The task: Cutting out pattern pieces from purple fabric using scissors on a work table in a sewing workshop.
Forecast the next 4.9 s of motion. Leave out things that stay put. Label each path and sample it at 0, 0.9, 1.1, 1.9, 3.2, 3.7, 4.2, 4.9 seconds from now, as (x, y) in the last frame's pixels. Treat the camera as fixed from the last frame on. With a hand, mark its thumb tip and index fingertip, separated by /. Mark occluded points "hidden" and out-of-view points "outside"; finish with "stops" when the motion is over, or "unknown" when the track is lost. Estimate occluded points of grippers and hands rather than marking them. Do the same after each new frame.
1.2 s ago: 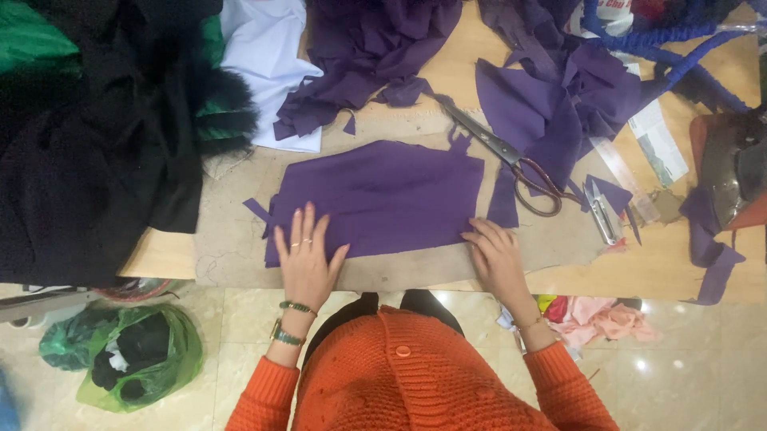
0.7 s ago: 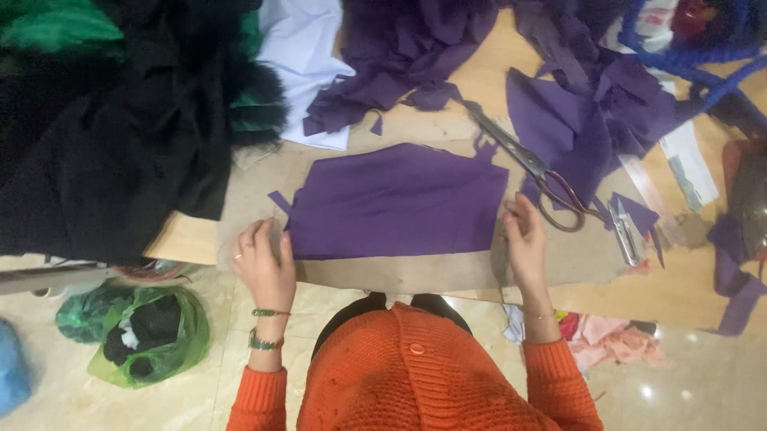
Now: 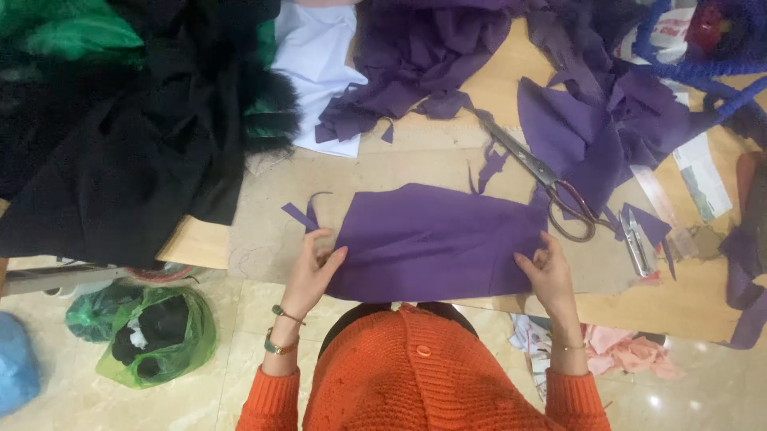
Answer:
large purple fabric pattern piece: (434, 245) (438, 244) (438, 245) (468, 246) hidden outside outside outside
smaller purple fabric piece: (558, 123) (586, 119) (581, 137) (442, 257) hidden hidden hidden hidden
left hand: (346, 250)/(331, 231) (366, 237)/(369, 230) (368, 238)/(366, 227) (412, 278)/(398, 262) unknown
right hand: (521, 256)/(541, 236) (629, 156)/(631, 157) (572, 180)/(572, 179) (493, 246)/(483, 229) (149, 415)/(134, 409) outside outside outside

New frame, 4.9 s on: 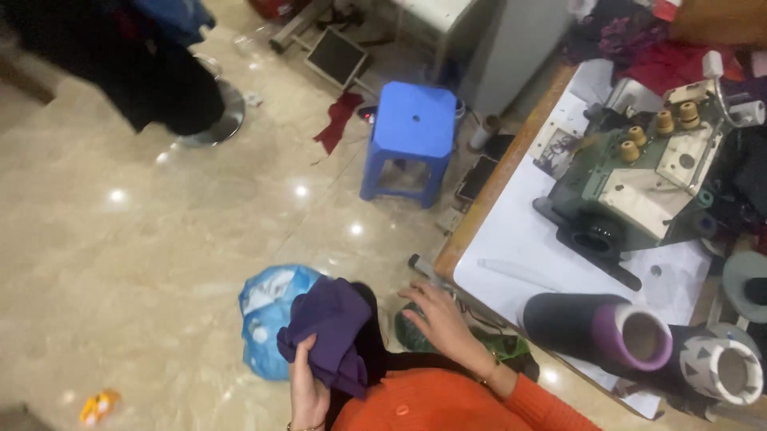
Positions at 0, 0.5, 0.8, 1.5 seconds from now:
large purple fabric pattern piece: (328, 333) (326, 150) (317, 58) (457, 64)
left hand: (312, 334)/(309, 322) (314, 138)/(313, 137) (315, 54)/(314, 50) (451, 60)/(454, 61)
right hand: (405, 309)/(401, 293) (463, 195)/(487, 182) (473, 194)/(514, 183) (446, 219)/(439, 231)

